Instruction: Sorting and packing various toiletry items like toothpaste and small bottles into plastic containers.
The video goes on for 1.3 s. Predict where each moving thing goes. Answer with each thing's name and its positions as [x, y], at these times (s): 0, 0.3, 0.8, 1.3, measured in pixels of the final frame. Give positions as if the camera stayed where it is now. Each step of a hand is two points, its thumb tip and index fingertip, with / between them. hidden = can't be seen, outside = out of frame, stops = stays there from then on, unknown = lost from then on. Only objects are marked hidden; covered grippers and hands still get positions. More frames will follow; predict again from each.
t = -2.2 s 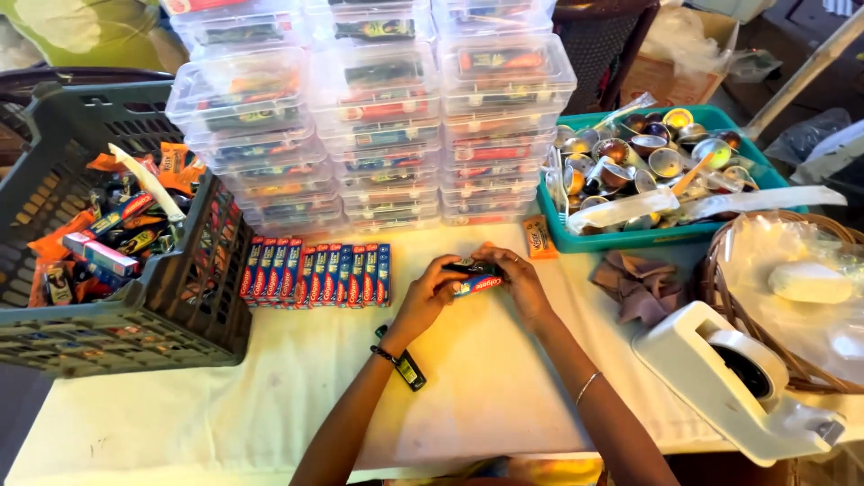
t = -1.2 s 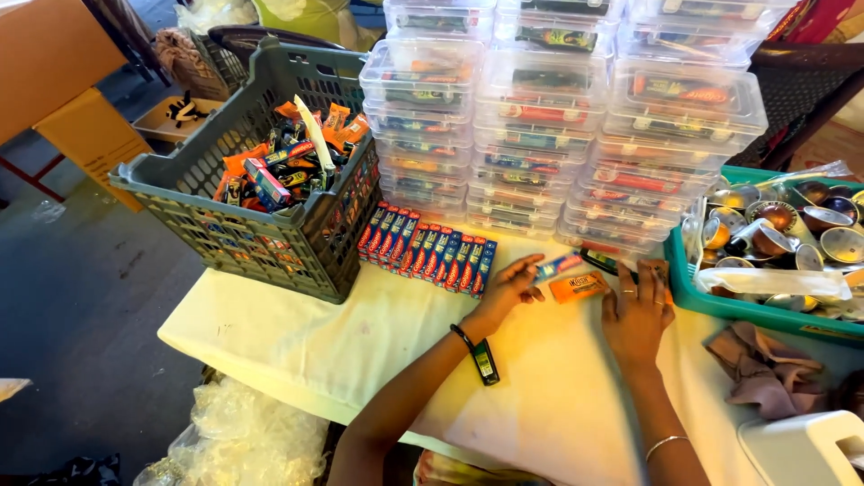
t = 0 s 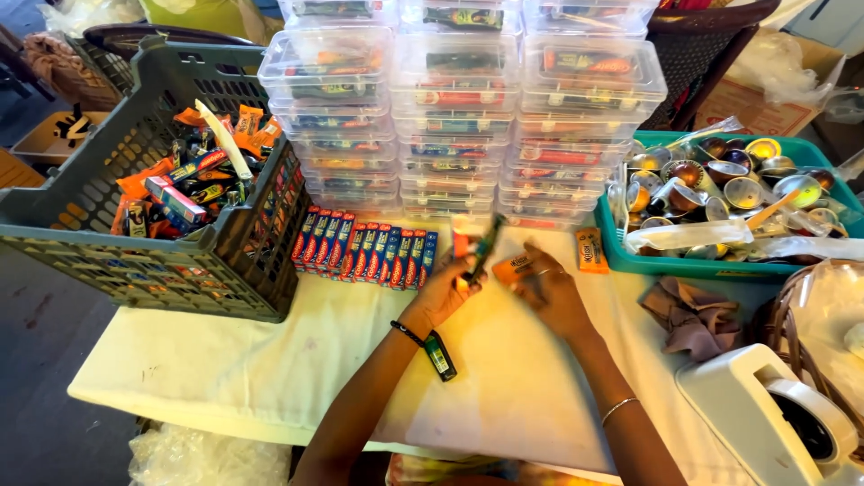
blue and red toothpaste box: [463, 243] [431, 247] [469, 256] [509, 266]
small dark green bottle: [482, 250] [445, 238] [452, 250] [517, 264]
small dark green bottle: [439, 354] [439, 354] [456, 323] [566, 271]
orange soap sachet: [513, 270] [574, 250] stops
left hand: [471, 263]/[479, 247] [460, 260]/[458, 226] [463, 269]/[465, 225] [486, 265]/[514, 246]
right hand: [522, 283]/[532, 249] [541, 281]/[539, 270] [463, 349]/[458, 342] [566, 259]/[566, 258]

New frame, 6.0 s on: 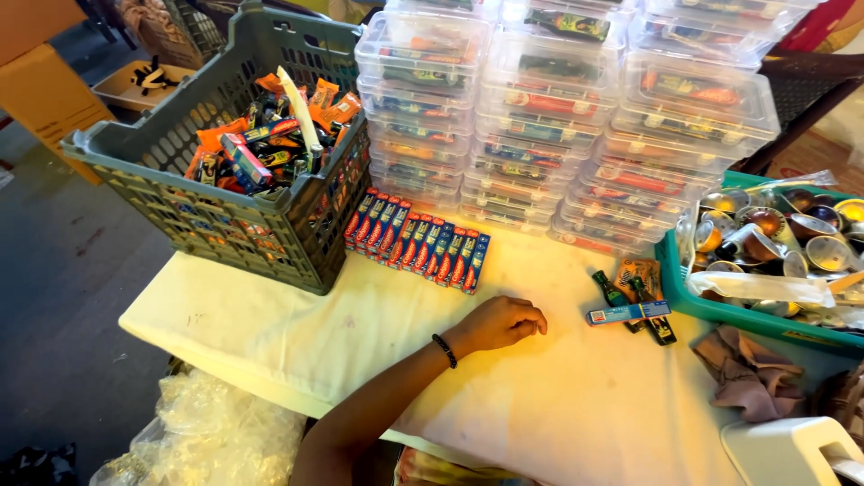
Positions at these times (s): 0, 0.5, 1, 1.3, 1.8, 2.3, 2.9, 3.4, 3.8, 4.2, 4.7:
blue and red toothpaste box: [628, 313] [628, 313] [628, 313] [624, 312] [619, 310] [614, 308] [652, 279] [604, 313] [584, 329] [567, 325] [555, 309]
clear plastic bag: hidden outside outside [568, 347] [566, 285] [551, 285] [539, 284] [528, 294] [540, 294] [535, 287] [545, 275]
left hand: [533, 329]/[539, 330] [505, 314]/[508, 312] [523, 315]/[537, 308] [538, 300]/[582, 295] [537, 304]/[541, 264] [565, 336]/[568, 313] [543, 331]/[550, 313] [541, 310]/[535, 307] [538, 305]/[540, 303] [545, 303]/[549, 297] [543, 300]/[554, 285]
right hand: [816, 288]/[814, 298] outside outside [633, 317]/[631, 323] [613, 308]/[615, 287] [612, 318]/[614, 276] [656, 304]/[667, 285] [649, 333]/[640, 310] [624, 351]/[615, 330] [590, 356]/[588, 335] [567, 337]/[569, 326]

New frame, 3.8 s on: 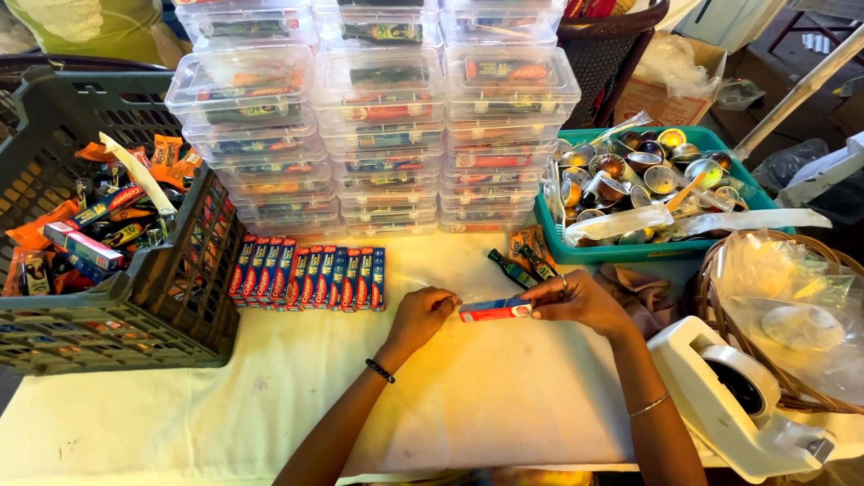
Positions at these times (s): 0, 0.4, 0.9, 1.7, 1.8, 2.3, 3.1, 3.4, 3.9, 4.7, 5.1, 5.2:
blue and red toothpaste box: [495, 311] [479, 313] [464, 302] [469, 273] [457, 274] [460, 261] [447, 302] [434, 304] [426, 304] [461, 307] [448, 285] [439, 281]
clear plastic bag: [452, 290] [443, 287] [448, 273] [457, 266] [447, 257] [453, 264] [435, 277] [430, 285] [433, 298] [493, 317] [472, 292] [463, 289]
left hand: [453, 301]/[455, 298] [456, 299]/[459, 292] [453, 297]/[457, 280] [454, 300]/[459, 279] [457, 302]/[462, 280] [470, 310]/[475, 297] [417, 275]/[421, 265] [426, 280]/[428, 271] [441, 289]/[445, 282] [460, 300]/[474, 293] [449, 296]/[433, 267] [444, 293]/[419, 258]
right hand: [535, 318]/[522, 301] [507, 334]/[501, 315] [484, 324]/[482, 312] [487, 308]/[491, 304] [483, 311]/[487, 310] [487, 303]/[484, 291] [479, 321]/[492, 287] [468, 330]/[480, 300] [465, 326]/[500, 302] [504, 292]/[502, 287] [522, 274]/[521, 267] [529, 271]/[524, 256]

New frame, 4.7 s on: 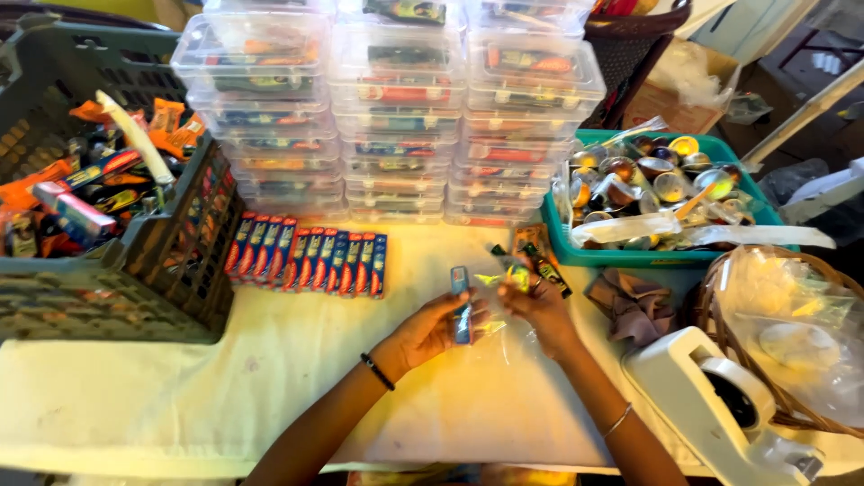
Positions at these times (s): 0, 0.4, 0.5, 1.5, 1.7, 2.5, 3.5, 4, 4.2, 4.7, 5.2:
blue and red toothpaste box: [462, 305] [449, 282] [441, 277] [427, 268] [425, 268] [411, 271] [420, 276] stops
small dark green bottle: [548, 273] [540, 280] [539, 282] [517, 303] [481, 332] [456, 322] [435, 278] [436, 274] stops
clear plastic bag: [493, 317] [472, 291] [464, 287] [460, 274] [453, 278] [440, 278] [453, 277] stops
left hand: [461, 298]/[474, 292] [449, 293]/[435, 263] [444, 289]/[422, 252] [445, 324]/[460, 285] [445, 320]/[460, 292] [444, 314]/[460, 288] [453, 320]/[471, 301] [455, 330]/[469, 307] stops
right hand: [505, 293]/[503, 288] [525, 277]/[524, 269] [533, 274]/[529, 258] [520, 307]/[526, 273] [489, 339]/[491, 344] [468, 343]/[468, 346] [460, 339]/[463, 327] [455, 343]/[462, 325] [515, 297]/[517, 282] [510, 277]/[530, 263] [504, 287]/[519, 265]

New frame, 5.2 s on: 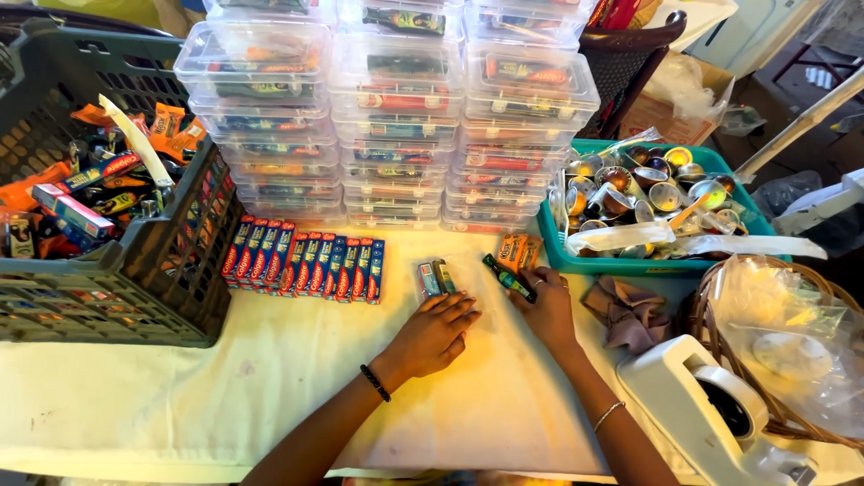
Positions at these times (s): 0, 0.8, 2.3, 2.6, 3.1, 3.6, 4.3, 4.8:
small dark green bottle: [510, 278] [495, 288] stops
orange soap sachet: [531, 254] [483, 339] [495, 318] [482, 312] [472, 286] [461, 276] [458, 271] [462, 278]
left hand: [462, 337]/[475, 313] [452, 320]/[474, 303] [462, 325]/[462, 294] [462, 325]/[465, 296] [455, 327]/[465, 296] [459, 334]/[466, 302] [474, 335]/[469, 301] [473, 337]/[473, 306]
right hand: [509, 292]/[523, 270] [513, 357]/[516, 347] [511, 334]/[523, 333] [501, 343]/[495, 333] [466, 361]/[476, 308] [460, 352]/[476, 312] unknown

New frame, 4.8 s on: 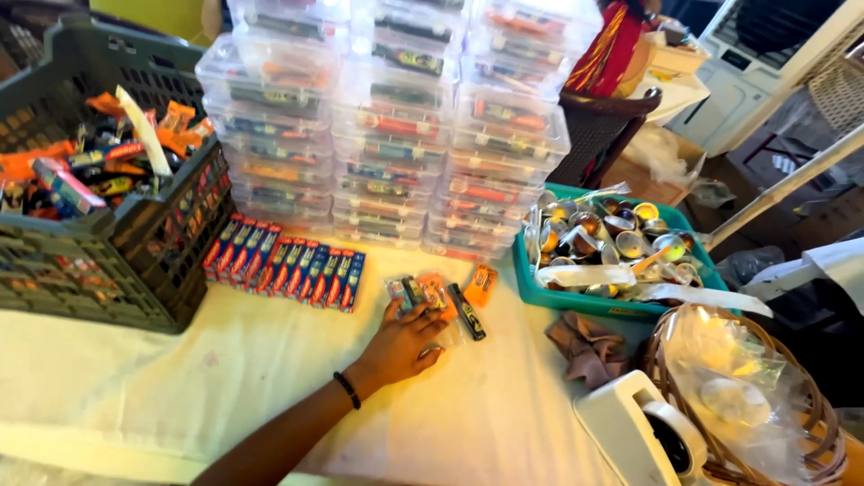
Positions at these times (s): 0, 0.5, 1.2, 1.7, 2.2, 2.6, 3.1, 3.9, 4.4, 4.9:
blue and red toothpaste box: [398, 294] [417, 327] [416, 355] [423, 383] stops
small dark green bottle: [413, 293] [433, 325] [437, 356] [441, 379] stops
orange soap sachet: [436, 294] [457, 329] [462, 368] stops
clear plastic bag: [428, 306] [450, 338] [455, 378] [452, 391] stops
clear plastic lidded container: hidden hidden [515, 276] [442, 284] [453, 304] [438, 291] [458, 312] [457, 306] [460, 295] [450, 292]
left hand: [439, 351]/[443, 321] [451, 392]/[460, 376] [448, 432]/[450, 423] [420, 321]/[394, 252] [416, 337]/[411, 272] [422, 327]/[381, 257] [418, 330]/[404, 282] [421, 333]/[456, 308] [411, 326]/[444, 294] [398, 331]/[435, 318]

